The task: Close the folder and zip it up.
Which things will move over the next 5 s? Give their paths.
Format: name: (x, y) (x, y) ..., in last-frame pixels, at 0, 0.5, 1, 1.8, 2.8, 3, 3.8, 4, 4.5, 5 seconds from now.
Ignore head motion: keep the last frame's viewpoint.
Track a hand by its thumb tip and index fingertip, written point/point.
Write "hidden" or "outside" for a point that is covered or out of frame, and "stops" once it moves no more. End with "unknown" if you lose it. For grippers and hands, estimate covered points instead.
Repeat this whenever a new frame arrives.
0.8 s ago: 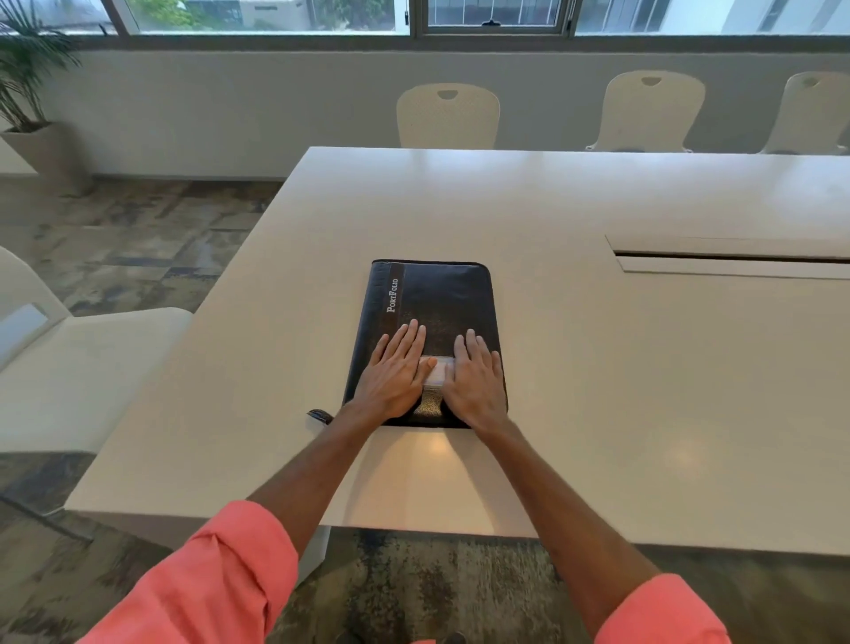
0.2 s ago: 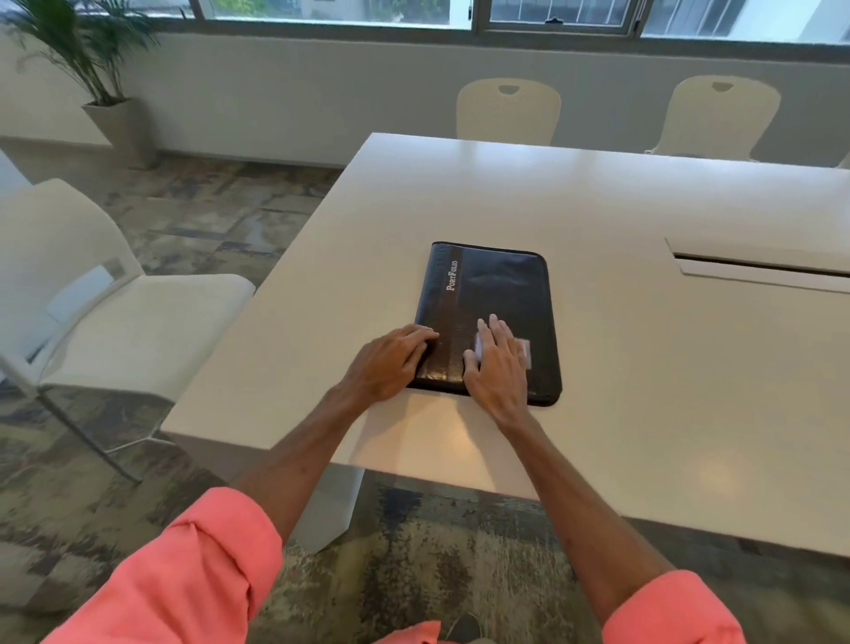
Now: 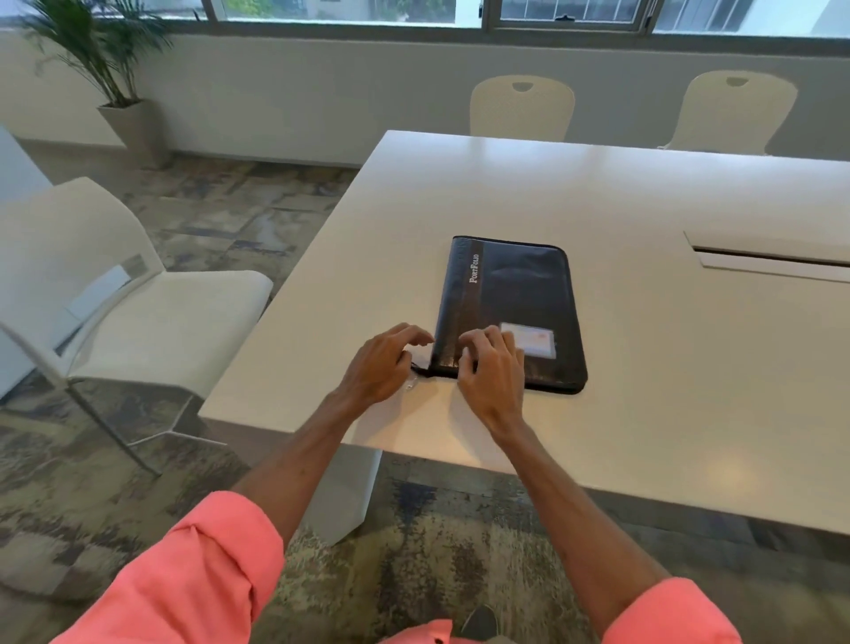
black zippered portfolio folder: (510, 309) (510, 308) (511, 308) (509, 309) (508, 312) (507, 314) (502, 314) (503, 316) (497, 324) (496, 330)
left hand: (401, 353)/(428, 342) (405, 371)/(422, 361) (408, 374)/(434, 357) (406, 371)/(434, 353) (551, 384)/(564, 348) (549, 385)/(565, 349) (554, 340)/(554, 329) (520, 293)/(512, 269) (488, 273)/(462, 250) (490, 274)/(464, 251)
right hand: (466, 353)/(463, 344) (411, 376)/(431, 383) (435, 378)/(441, 386) (578, 393)/(583, 401) (595, 380)/(604, 388) (597, 367)/(606, 376) (590, 312)/(595, 318) (589, 313)/(595, 319) (581, 320)/(587, 324) (583, 281)/(589, 286)

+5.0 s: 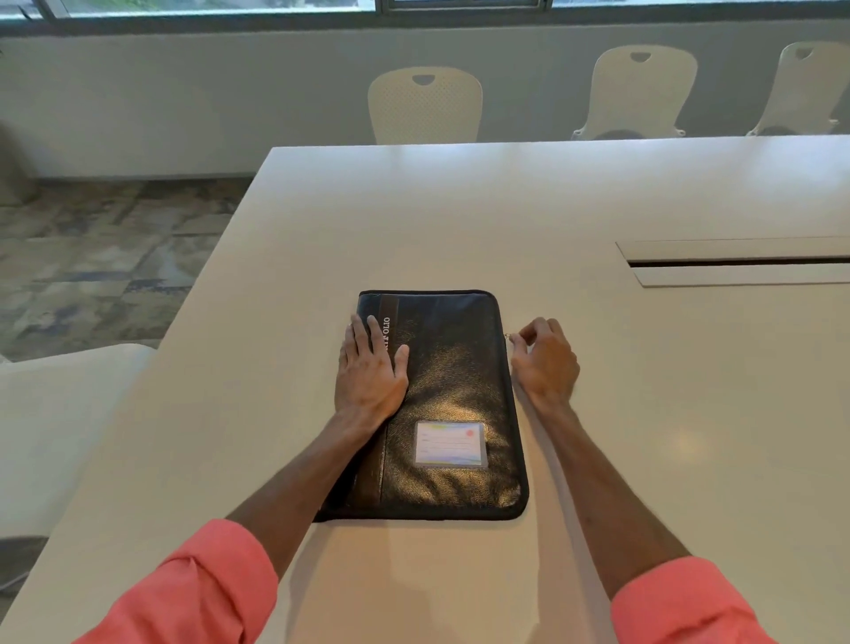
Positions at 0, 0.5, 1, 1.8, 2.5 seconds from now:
right hand: (515, 335)/(524, 341) (503, 300)/(509, 304) (477, 289)/(483, 286) (404, 284)/(407, 282) (365, 282)/(366, 282)

